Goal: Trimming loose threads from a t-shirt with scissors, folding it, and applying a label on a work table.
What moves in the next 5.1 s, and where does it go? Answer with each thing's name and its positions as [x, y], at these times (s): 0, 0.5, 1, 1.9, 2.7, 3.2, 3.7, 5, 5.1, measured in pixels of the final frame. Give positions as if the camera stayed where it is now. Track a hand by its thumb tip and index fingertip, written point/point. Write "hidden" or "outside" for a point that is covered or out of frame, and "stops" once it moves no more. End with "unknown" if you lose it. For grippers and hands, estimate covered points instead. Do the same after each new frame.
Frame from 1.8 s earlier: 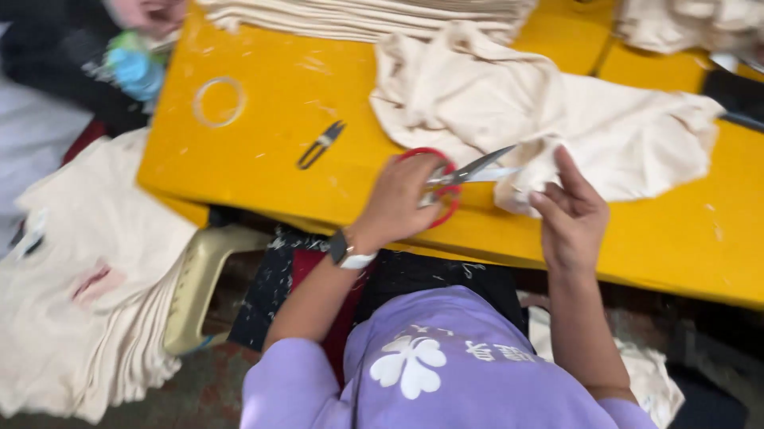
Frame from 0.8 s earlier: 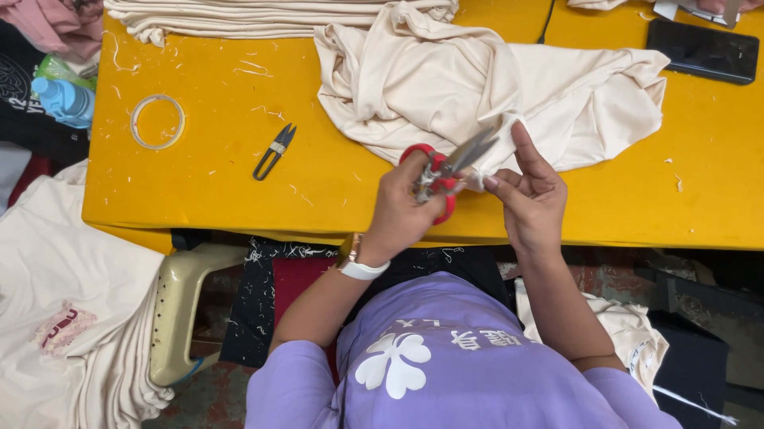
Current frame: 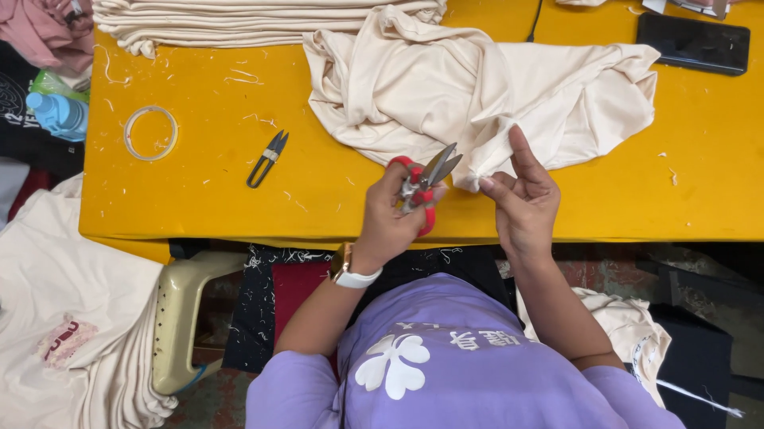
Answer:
red-handled scissors: [424, 185] [427, 198] [431, 198] [421, 180] [469, 167] [444, 153] [425, 188] [390, 222] [401, 219]
left hand: [443, 196]/[427, 181] [414, 208]/[414, 185] [418, 211]/[418, 191] [434, 198]/[427, 174] [470, 187]/[458, 161] [458, 180]/[446, 156] [445, 211]/[427, 192] [393, 250]/[386, 221] [397, 250]/[392, 219]
right hand: [482, 184]/[516, 136] [483, 186]/[523, 138] [481, 185]/[523, 138] [484, 184]/[519, 137] [479, 192]/[518, 147] [477, 195]/[517, 142] [470, 196]/[495, 143] [443, 190]/[469, 141] [443, 194]/[472, 142]

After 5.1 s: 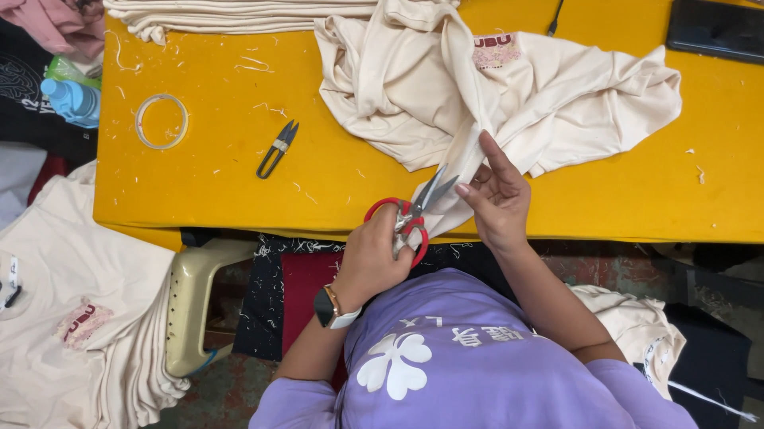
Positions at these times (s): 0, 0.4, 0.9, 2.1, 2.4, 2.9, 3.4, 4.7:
red-handled scissors: [412, 216] [426, 215] [434, 217] [442, 215] [448, 212] [452, 209] [450, 212] [437, 206]
left hand: [406, 247]/[402, 215] [416, 249]/[416, 214] [420, 251]/[423, 219] [429, 248]/[432, 216] [432, 247]/[438, 214] [438, 248]/[440, 210] [433, 250]/[435, 214] [437, 239]/[435, 200]
right hand: [456, 190]/[487, 137] [458, 196]/[492, 144] [470, 189]/[498, 150] [473, 196]/[499, 156] [477, 196]/[502, 157] [474, 201]/[504, 155] [480, 192]/[511, 147] [484, 188]/[498, 156]

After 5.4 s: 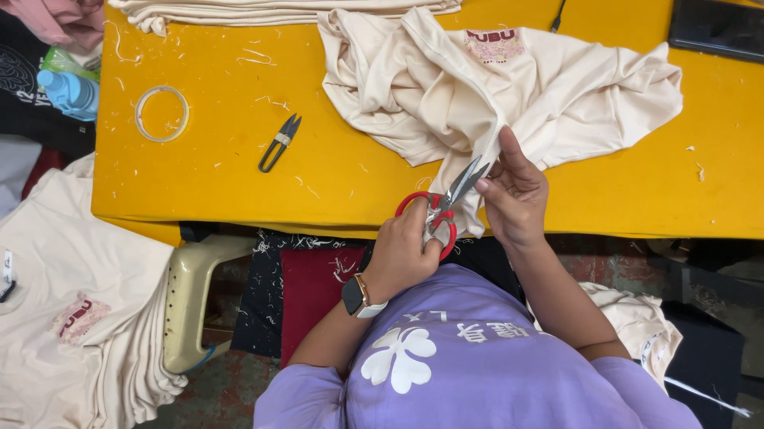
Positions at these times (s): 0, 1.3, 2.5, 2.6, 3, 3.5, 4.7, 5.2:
right hand: [474, 186]/[506, 133] [472, 179]/[495, 129] [479, 175]/[506, 133] [476, 179]/[506, 132] [485, 179]/[508, 140] [480, 181]/[508, 137] [474, 181]/[506, 132] [483, 174]/[512, 133]

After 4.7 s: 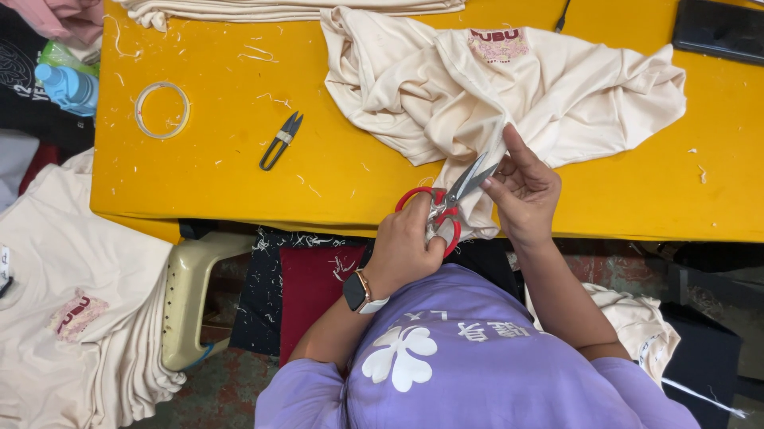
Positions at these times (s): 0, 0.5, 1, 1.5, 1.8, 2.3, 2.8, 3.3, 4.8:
red-handled scissors: [448, 201] [448, 201] [451, 202] [453, 199] [455, 201] [452, 206] [452, 202] [452, 198] [433, 198]
cream t-shirt with red logo: [493, 97] [494, 97] [495, 96] [494, 96] [496, 97] [495, 97] [494, 97] [494, 98] [499, 114]
left hand: [432, 235]/[436, 202] [430, 238]/[436, 208] [434, 239]/[440, 206] [435, 236]/[441, 202] [437, 239]/[441, 204] [435, 242]/[441, 211] [435, 238]/[441, 203] [438, 234]/[442, 201] [451, 226]/[440, 205]
right hand: [477, 181]/[510, 132] [486, 174]/[517, 132] [485, 176]/[510, 139] [483, 183]/[507, 142] [482, 184]/[509, 142] [483, 182]/[506, 146] [485, 182]/[508, 144] [477, 187]/[505, 141] [589, 151]/[641, 80]

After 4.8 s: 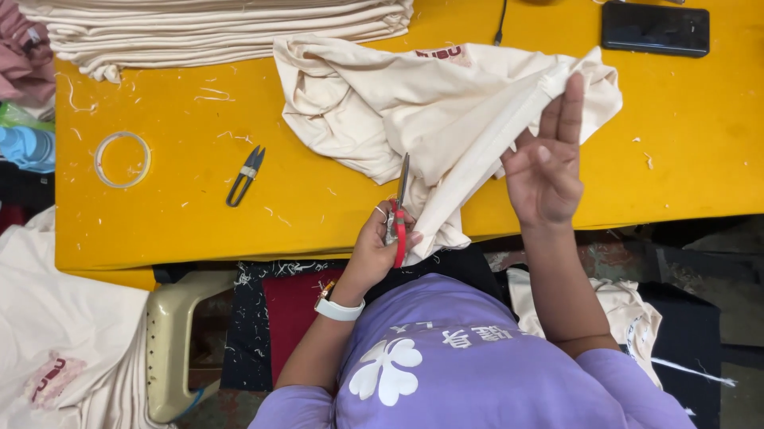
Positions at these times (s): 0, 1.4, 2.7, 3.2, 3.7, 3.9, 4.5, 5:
red-handled scissors: [399, 212] [417, 216] [440, 211] [441, 212] [442, 208] [442, 208] [445, 205] [448, 200]
left hand: [419, 236]/[407, 217] [421, 248]/[411, 218] [429, 249]/[426, 211] [428, 247]/[427, 213] [430, 245]/[431, 210] [431, 246]/[431, 209] [432, 242]/[432, 209] [437, 238]/[436, 202]
right hand: [533, 151]/[570, 80] [471, 186]/[501, 140] [470, 193]/[496, 151] [473, 189]/[497, 151] [476, 188]/[498, 151] [473, 188]/[498, 147] [466, 194]/[496, 146] [463, 199]/[495, 150]

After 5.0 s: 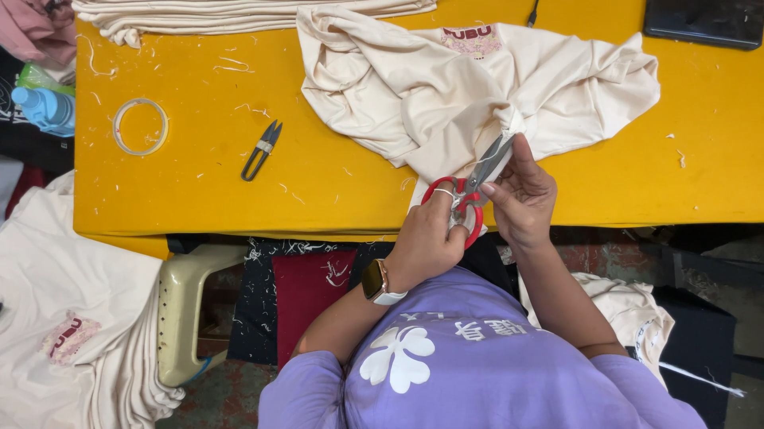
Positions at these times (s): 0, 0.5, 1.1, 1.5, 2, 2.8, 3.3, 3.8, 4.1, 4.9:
red-handled scissors: [468, 189] [470, 188] [469, 186] [463, 187] [462, 178] [261, 120] [266, 143] [229, 158] [226, 173] [230, 183]
cream t-shirt with red logo: [475, 98] [476, 97] [475, 97] [474, 99] [473, 101] [533, 129] [481, 109] [470, 100] [479, 102] [475, 102]
left hand: [454, 227]/[456, 191] [460, 226]/[457, 188] [459, 223]/[460, 188] [451, 225]/[456, 193] [449, 184]/[470, 156] [315, 159]/[305, 124] [308, 155]/[299, 135] [254, 164]/[245, 136] [242, 168]/[239, 135] [258, 186]/[250, 149]
right hand: [483, 189]/[522, 140] [481, 194]/[517, 147] [480, 195]/[511, 153] [475, 196]/[500, 158] [464, 187]/[475, 164] [724, 43]/[722, 30] [598, 96]/[599, 107] [675, 93]/[699, 54] [741, 117]/[745, 64] [749, 116]/[751, 67]

